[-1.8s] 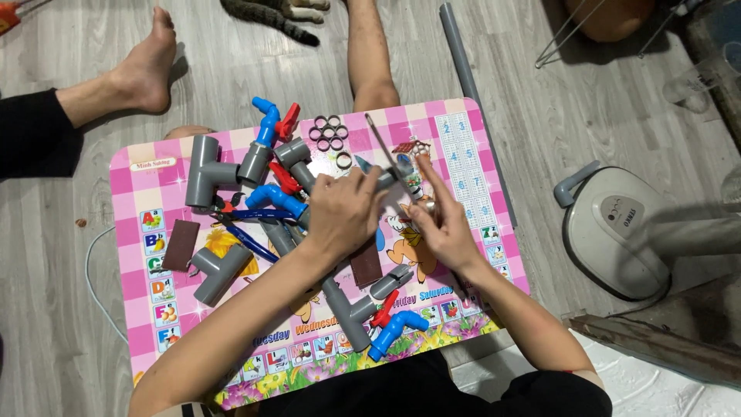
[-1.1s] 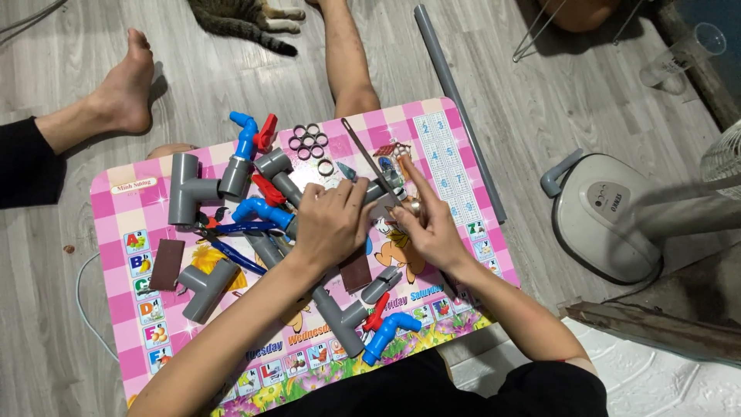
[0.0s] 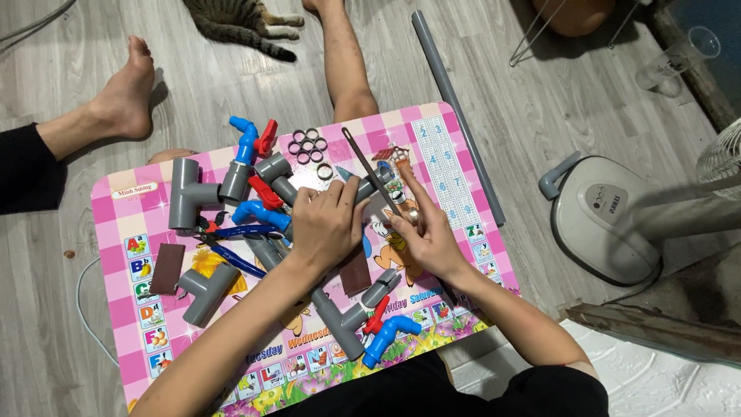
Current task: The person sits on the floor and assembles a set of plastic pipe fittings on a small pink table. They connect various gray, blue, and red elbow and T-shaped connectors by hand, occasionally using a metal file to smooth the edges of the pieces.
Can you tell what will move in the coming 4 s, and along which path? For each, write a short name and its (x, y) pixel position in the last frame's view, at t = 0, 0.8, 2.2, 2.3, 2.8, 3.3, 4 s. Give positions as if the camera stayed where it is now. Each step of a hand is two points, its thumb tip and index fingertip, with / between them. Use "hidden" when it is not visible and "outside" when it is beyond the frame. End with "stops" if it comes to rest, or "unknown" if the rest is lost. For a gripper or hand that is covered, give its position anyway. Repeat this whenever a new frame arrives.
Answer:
right hand: (391, 215)/(398, 151) (396, 215)/(404, 152) (391, 214)/(396, 156) (394, 215)/(396, 165) (397, 214)/(384, 179) stops

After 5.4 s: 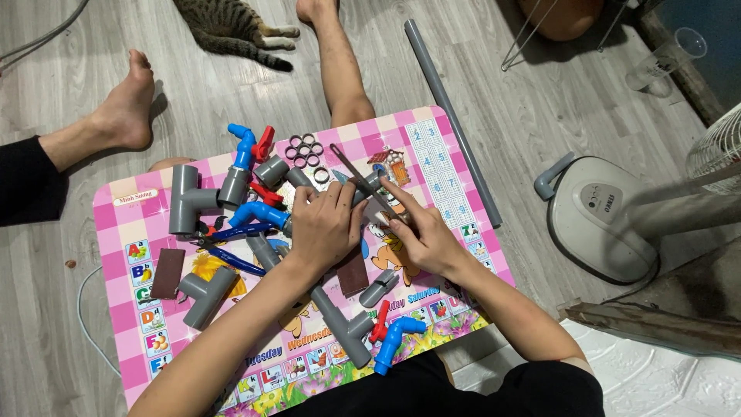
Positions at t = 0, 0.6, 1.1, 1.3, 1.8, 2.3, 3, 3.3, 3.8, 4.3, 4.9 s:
small metal hacksaw: (383, 203) (388, 189) (383, 194) (393, 196) (398, 197) (400, 200) (406, 200) (418, 201) (385, 204) (399, 206) (404, 201)
right hand: (395, 218)/(379, 179) (403, 211)/(383, 177) (400, 211)/(379, 178) (410, 209)/(388, 175) (408, 210)/(387, 173) (408, 213)/(390, 169) (410, 215)/(392, 173) (421, 199)/(405, 159) (401, 220)/(385, 176) (403, 219)/(389, 177) (410, 209)/(393, 174)

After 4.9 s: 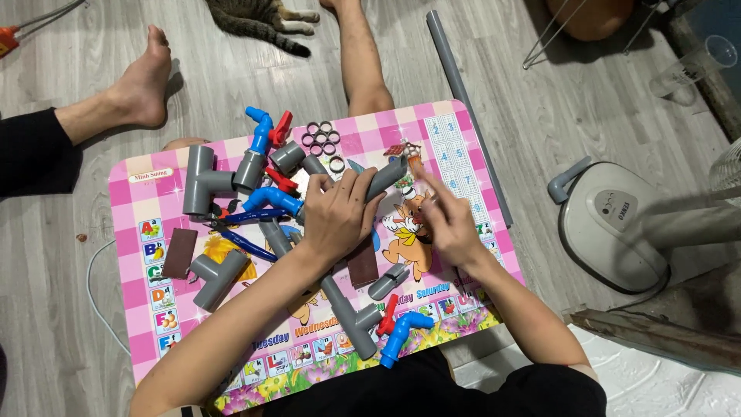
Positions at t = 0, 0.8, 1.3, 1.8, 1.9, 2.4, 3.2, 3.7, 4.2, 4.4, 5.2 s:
small metal hacksaw: (424, 195) (427, 196) (438, 197) (424, 198) (415, 209) (417, 201) (426, 205) (403, 189) stops
right hand: (429, 203)/(414, 166) (431, 205)/(413, 171) (438, 201)/(426, 160) (427, 209)/(414, 168) (416, 221)/(402, 175) (422, 211)/(407, 170) (434, 196)/(421, 161) (418, 207)/(402, 184) (412, 210)/(397, 185) (412, 211)/(398, 186) (419, 209)/(402, 180)

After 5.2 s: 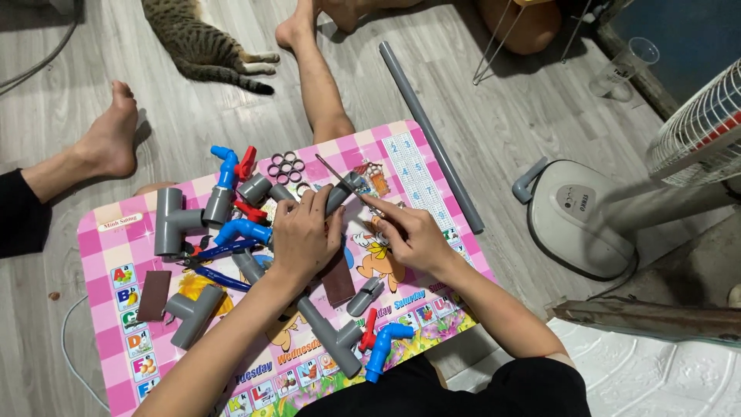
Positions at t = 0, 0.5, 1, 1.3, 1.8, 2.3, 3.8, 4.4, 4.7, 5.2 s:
small metal hacksaw: (366, 205) (376, 213) (385, 222) (375, 213) (369, 209) (366, 210) (367, 208) (370, 213) (380, 224) (380, 224)
right hand: (381, 220)/(361, 194) (387, 214)/(376, 188) (401, 194)/(408, 198) (382, 212)/(385, 194) (375, 227)/(365, 202) (373, 228)/(363, 204) (378, 221)/(365, 203) (378, 221)/(380, 200) (415, 201)/(417, 200) (416, 201)/(419, 204)

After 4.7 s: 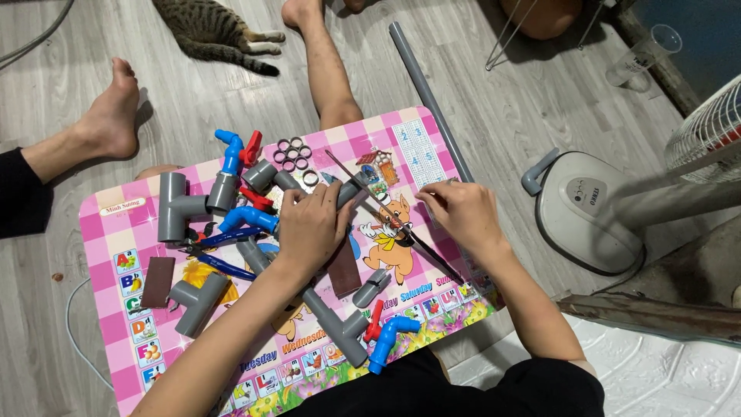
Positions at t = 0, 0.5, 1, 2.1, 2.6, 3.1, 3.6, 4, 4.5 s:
small metal hacksaw: (386, 213) (386, 213) (386, 213) (375, 212) (368, 203) (366, 205) (369, 200) (369, 202) (361, 195)
gray pipe with blue faucet: (346, 192) (347, 194) (353, 194) (354, 198) (349, 196) (348, 197) (355, 205) stops
left hand: (354, 199)/(339, 182) (355, 202)/(340, 185) (360, 203)/(346, 188) (360, 208)/(345, 191) (358, 203)/(340, 191) (352, 203)/(337, 193) (359, 214)/(344, 204) stops
right hand: (423, 194)/(426, 193) (425, 195)/(428, 198) (433, 209)/(430, 198) (406, 243)/(389, 211) (396, 240)/(379, 210) (409, 238)/(388, 215) (407, 242)/(386, 216) (408, 245)/(390, 221) (392, 226)/(375, 203)

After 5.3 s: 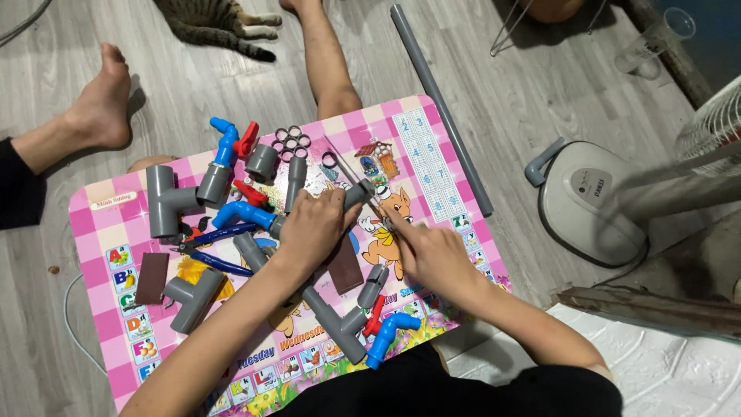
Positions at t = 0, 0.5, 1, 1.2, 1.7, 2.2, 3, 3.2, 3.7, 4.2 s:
small metal hacksaw: (368, 195) (379, 209) (363, 190) (381, 182) (382, 176) (383, 171) (386, 173) (386, 172) (393, 171) (351, 199)
gray pipe with blue faucet: (353, 195) (357, 199) (357, 197) (358, 198) (362, 199) (361, 199) (366, 202) stops
left hand: (358, 206)/(339, 198) (360, 210)/(342, 201) (361, 209)/(340, 203) (361, 210)/(338, 203) (363, 210)/(342, 203) (362, 210)/(342, 203) (369, 213)/(351, 196) (367, 210)/(350, 189) (357, 198)/(360, 197) (372, 222)/(382, 224)
right hand: (404, 233)/(385, 209) (416, 240)/(398, 216) (401, 225)/(383, 199) (408, 222)/(392, 196) (397, 194)/(389, 173) (401, 197)/(394, 182) (405, 199)/(398, 185) (406, 200)/(399, 186) (404, 204)/(400, 168) (389, 219)/(377, 205)

